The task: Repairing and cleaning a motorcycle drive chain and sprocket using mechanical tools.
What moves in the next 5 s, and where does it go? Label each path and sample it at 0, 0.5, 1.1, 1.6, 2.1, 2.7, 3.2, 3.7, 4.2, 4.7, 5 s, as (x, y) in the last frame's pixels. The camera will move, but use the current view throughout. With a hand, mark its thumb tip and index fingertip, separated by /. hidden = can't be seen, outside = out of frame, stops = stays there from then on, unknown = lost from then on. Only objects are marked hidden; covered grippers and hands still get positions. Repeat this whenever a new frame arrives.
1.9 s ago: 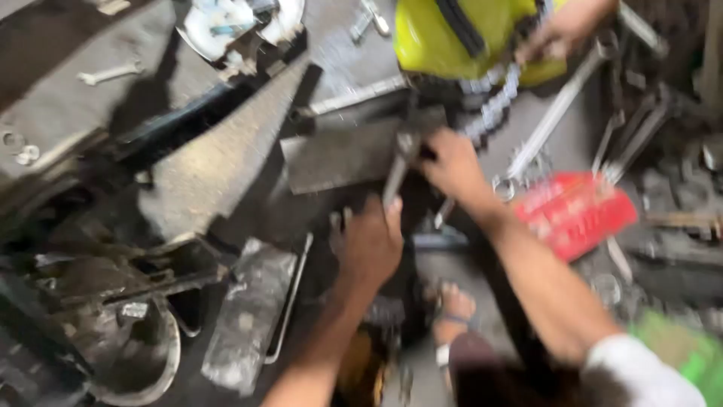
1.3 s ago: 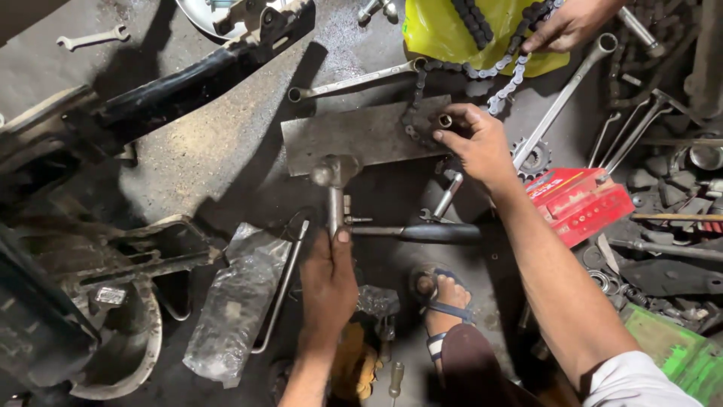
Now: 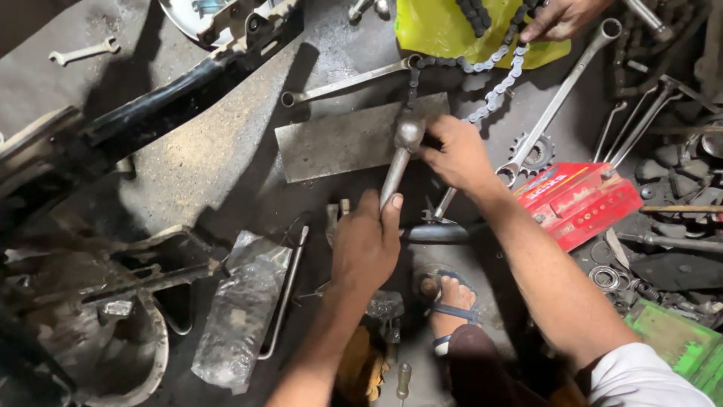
steel ball-peen hammer: (395, 172) (401, 170) (393, 161) (332, 208) (338, 208) (347, 204) (371, 178) (399, 164) (402, 166) (327, 213) (331, 216)
small steel socket: hidden hidden hidden (437, 116) (423, 124) (412, 131) (411, 132) (418, 126) (424, 120) (431, 114) (425, 116)
left hand: (398, 198)/(385, 212) (403, 190)/(387, 198) (398, 186)/(379, 202) (340, 230)/(338, 241) (344, 233)/(352, 242) (353, 228)/(355, 236) (375, 203)/(367, 218) (400, 186)/(382, 196) (395, 202)/(379, 190) (337, 235)/(337, 251) (341, 238)/(341, 252)
right hand: (413, 151)/(413, 130) (420, 150)/(414, 134) (422, 147)/(424, 129) (428, 132)/(432, 109) (421, 137)/(423, 117) (410, 144)/(410, 118) (410, 144)/(410, 118) (415, 144)/(411, 127) (415, 147)/(411, 119) (433, 126)/(430, 99) (425, 130)/(419, 105)

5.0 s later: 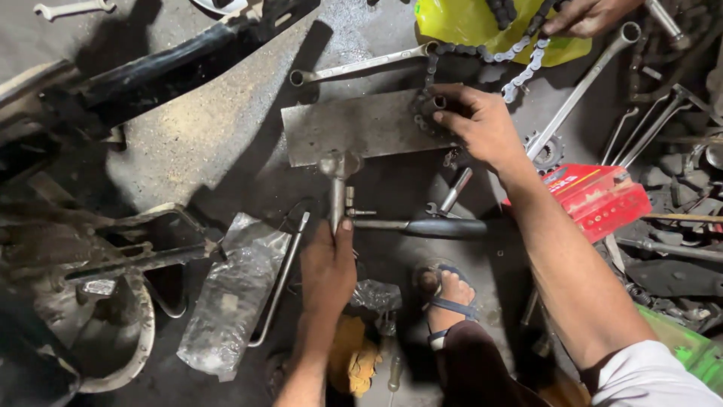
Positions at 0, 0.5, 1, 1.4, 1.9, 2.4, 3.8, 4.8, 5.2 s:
steel ball-peen hammer: (338, 200) (350, 201) (354, 197) (381, 176) (408, 152) (372, 204) (352, 201) (401, 154) (411, 152)
small steel socket: (439, 103) (432, 115) (431, 115) (429, 117) hidden hidden (432, 116) hidden hidden
left hand: (347, 223)/(346, 239) (356, 219)/(353, 227) (361, 218)/(362, 230) (386, 202)/(375, 214) (410, 174)/(391, 182) (427, 179)/(405, 163) (359, 222)/(358, 230) (402, 182)/(387, 195) (413, 170)/(394, 182)
right hand: (439, 117)/(435, 91) (434, 128)/(428, 105) (433, 130)/(428, 105) (426, 132)/(426, 104) (427, 132)/(423, 114) (428, 126)/(425, 103) (432, 130)/(430, 106) stops

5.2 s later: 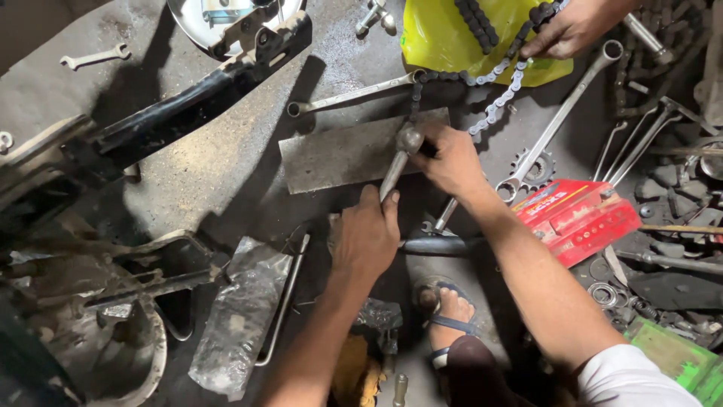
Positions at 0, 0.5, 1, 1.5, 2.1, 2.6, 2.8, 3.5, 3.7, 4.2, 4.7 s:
steel ball-peen hammer: (393, 174) (386, 174) (332, 209) (342, 224) (349, 224) (362, 211) (376, 187) (398, 163) (387, 191) (352, 201) (348, 220)
small steel socket: hidden (413, 147) (445, 119) (431, 134) (423, 144) (417, 144) (415, 146) (417, 147) (424, 150) (453, 122) (440, 143)
left hand: (395, 192)/(379, 202) (392, 202)/(373, 187) (343, 229)/(341, 241) (347, 247)/(344, 239) (353, 245)/(354, 254) (366, 235)/(362, 247) (380, 216)/(371, 227) (404, 200)/(385, 201) (407, 216)/(397, 195) (361, 228)/(352, 234) (355, 240)/(351, 237)
right hand: (411, 154)/(409, 131) (411, 159)/(413, 136) (437, 133)/(436, 112) (428, 149)/(424, 122) (421, 158)/(419, 133) (417, 158)/(416, 133) (410, 163)/(414, 128) (417, 162)/(416, 136) (420, 163)/(420, 139) (444, 137)/(445, 115) (435, 156)/(437, 133)

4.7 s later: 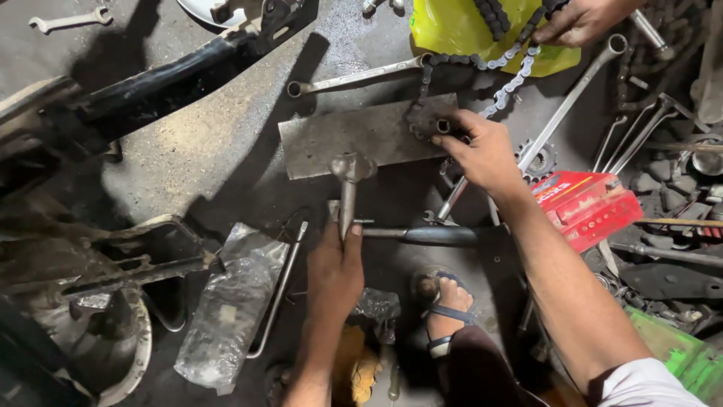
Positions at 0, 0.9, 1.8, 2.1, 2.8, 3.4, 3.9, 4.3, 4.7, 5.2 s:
steel ball-peen hammer: (348, 203) (381, 186) (390, 172) (364, 183) (354, 194) (374, 176) (401, 156) (411, 157) (419, 129) (388, 153)
small steel socket: (443, 127) (424, 135) (422, 133) (429, 127) (424, 123) (421, 125) (422, 126) (422, 127) (423, 128) (429, 119)
left hand: (355, 224)/(350, 222) (386, 216)/(375, 227) (393, 203)/(380, 211) (368, 214)/(357, 212) (360, 223)/(351, 231) (378, 208)/(364, 215) (401, 185)/(384, 192) (411, 181)/(391, 189) (421, 171)/(402, 171) (396, 180)/(376, 176)
right hand: (437, 141)/(440, 117) (422, 146)/(423, 121) (425, 148)/(420, 116) (429, 140)/(419, 117) (431, 134)/(417, 110) (422, 139)/(416, 109) (421, 138)/(418, 117) (423, 139)/(418, 120) (425, 142)/(422, 116) (427, 133)/(424, 109)

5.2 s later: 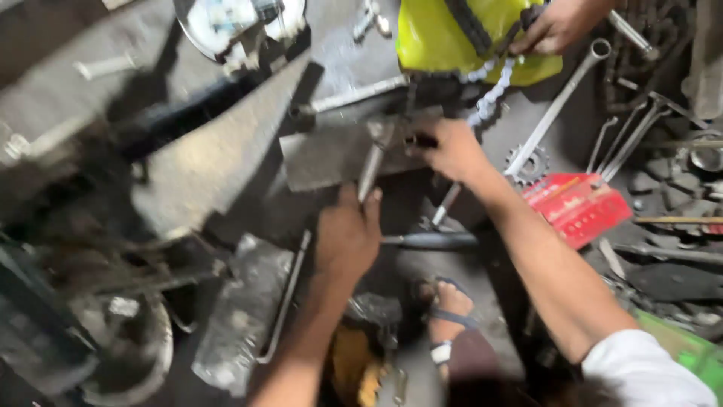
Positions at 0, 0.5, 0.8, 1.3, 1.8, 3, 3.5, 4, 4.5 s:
steel ball-peen hammer: (369, 173) (332, 224) (336, 226) (343, 225) (351, 215) (385, 166) (369, 166) (332, 267) (332, 268)
small steel socket: (411, 141) (429, 133) (413, 140) (403, 145) (400, 146) hidden (404, 148) (455, 148) (414, 302)
left hand: (378, 197)/(361, 194) (342, 243)/(339, 258) (345, 245)/(344, 251) (349, 242)/(345, 249) (358, 236)/(352, 248) (384, 189)/(369, 194) (369, 178)/(354, 187) (340, 275)/(352, 287) (345, 282)/(344, 289)
right hand: (410, 154)/(406, 132) (426, 147)/(423, 123) (415, 152)/(411, 128) (406, 156)/(402, 133) (406, 157)/(401, 134) (403, 155)/(397, 136) (405, 158)/(404, 139) (448, 158)/(449, 140) (417, 310)/(416, 290)

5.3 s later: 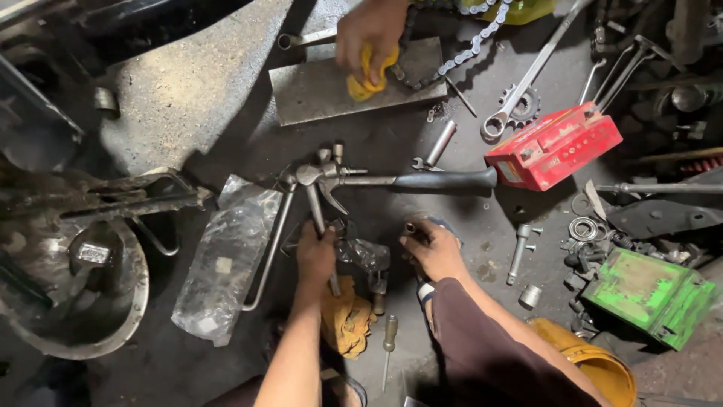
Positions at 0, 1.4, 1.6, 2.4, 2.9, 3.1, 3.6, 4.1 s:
steel ball-peen hammer: (316, 210) (301, 207) (270, 222) (251, 262) (304, 260) (325, 255) (359, 133) (400, 92)
small steel socket: (410, 228) (400, 215) (387, 213) stops
motorcycle drive chain: (478, 41) (478, 41) (478, 41) (478, 41) (478, 41) (478, 41) (510, 13) (498, 41)
left hand: (330, 228)/(325, 226) (312, 225)/(305, 217) (287, 241)/(278, 238) (270, 269)/(269, 277) (321, 269)/(318, 268) (338, 269)/(330, 267) (371, 168)/(359, 160) (400, 122)/(385, 92)
right hand: (404, 243)/(407, 225) (395, 224)/(395, 206) (387, 222)/(389, 203) (384, 282)/(363, 271) (377, 259)/(373, 241) (385, 245)/(382, 224) (451, 71)/(453, 42) (441, 99)/(451, 79)

